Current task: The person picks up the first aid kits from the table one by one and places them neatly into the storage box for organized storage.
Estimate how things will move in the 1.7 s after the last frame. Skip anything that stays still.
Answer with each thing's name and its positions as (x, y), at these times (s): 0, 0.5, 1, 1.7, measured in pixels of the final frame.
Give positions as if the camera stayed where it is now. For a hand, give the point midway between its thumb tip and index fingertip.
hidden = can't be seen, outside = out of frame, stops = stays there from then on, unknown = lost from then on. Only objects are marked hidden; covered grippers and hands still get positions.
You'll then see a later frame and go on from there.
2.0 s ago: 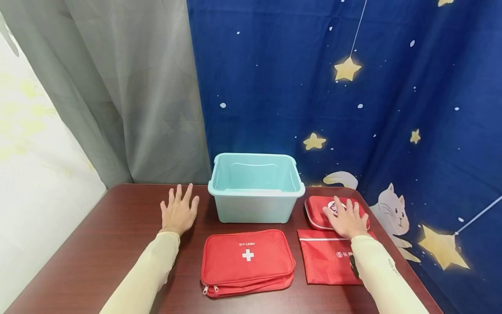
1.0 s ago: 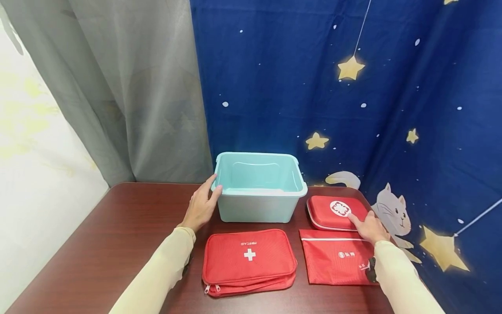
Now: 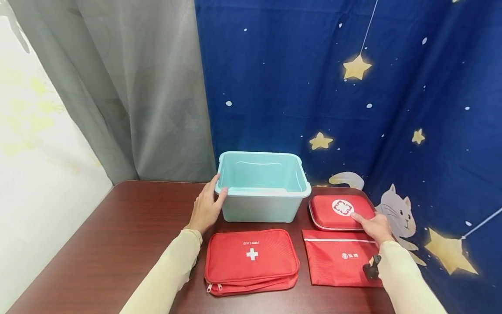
red hard-shell first aid case with round emblem: (342, 211) (340, 209) (347, 198) (352, 178)
right hand: (361, 216) (366, 207) (374, 198) (377, 181)

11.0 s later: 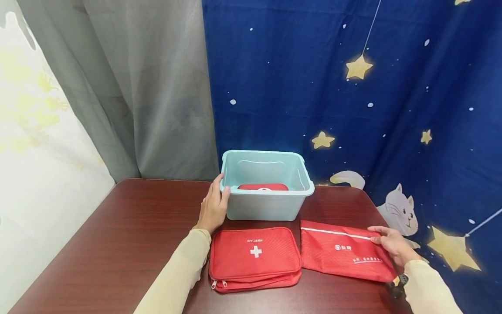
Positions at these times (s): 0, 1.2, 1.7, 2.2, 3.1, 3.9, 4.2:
flat red pouch with white zipper: (345, 250) hidden (369, 202) (368, 189) (329, 177) (296, 172) (290, 171)

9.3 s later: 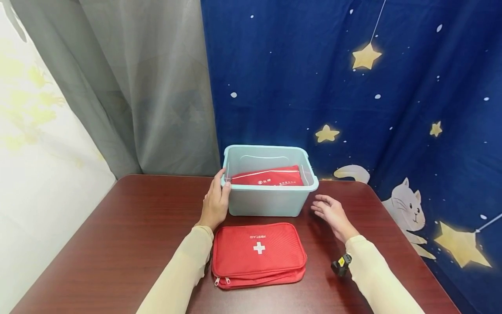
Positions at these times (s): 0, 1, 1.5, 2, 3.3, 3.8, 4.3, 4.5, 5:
red soft first aid bag with white cross: (259, 252) (259, 252) (259, 252) (259, 252) (259, 254) (260, 257) (262, 255) (265, 255) (275, 249)
right hand: (312, 200) (291, 221) (283, 227) (278, 233) (278, 235) (284, 231) (288, 227) (291, 225) (302, 216)

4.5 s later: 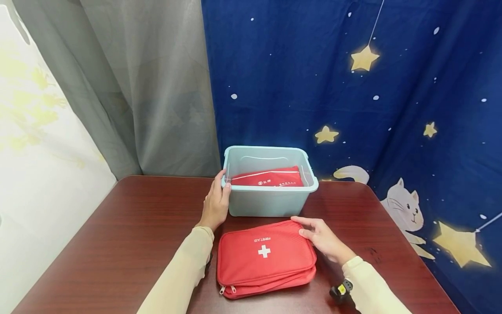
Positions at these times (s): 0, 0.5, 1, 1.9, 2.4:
red soft first aid bag with white cross: (265, 256) (275, 250) (283, 237) (284, 204) (282, 186)
right hand: (290, 226) (302, 217) (313, 204) (319, 178) (320, 166)

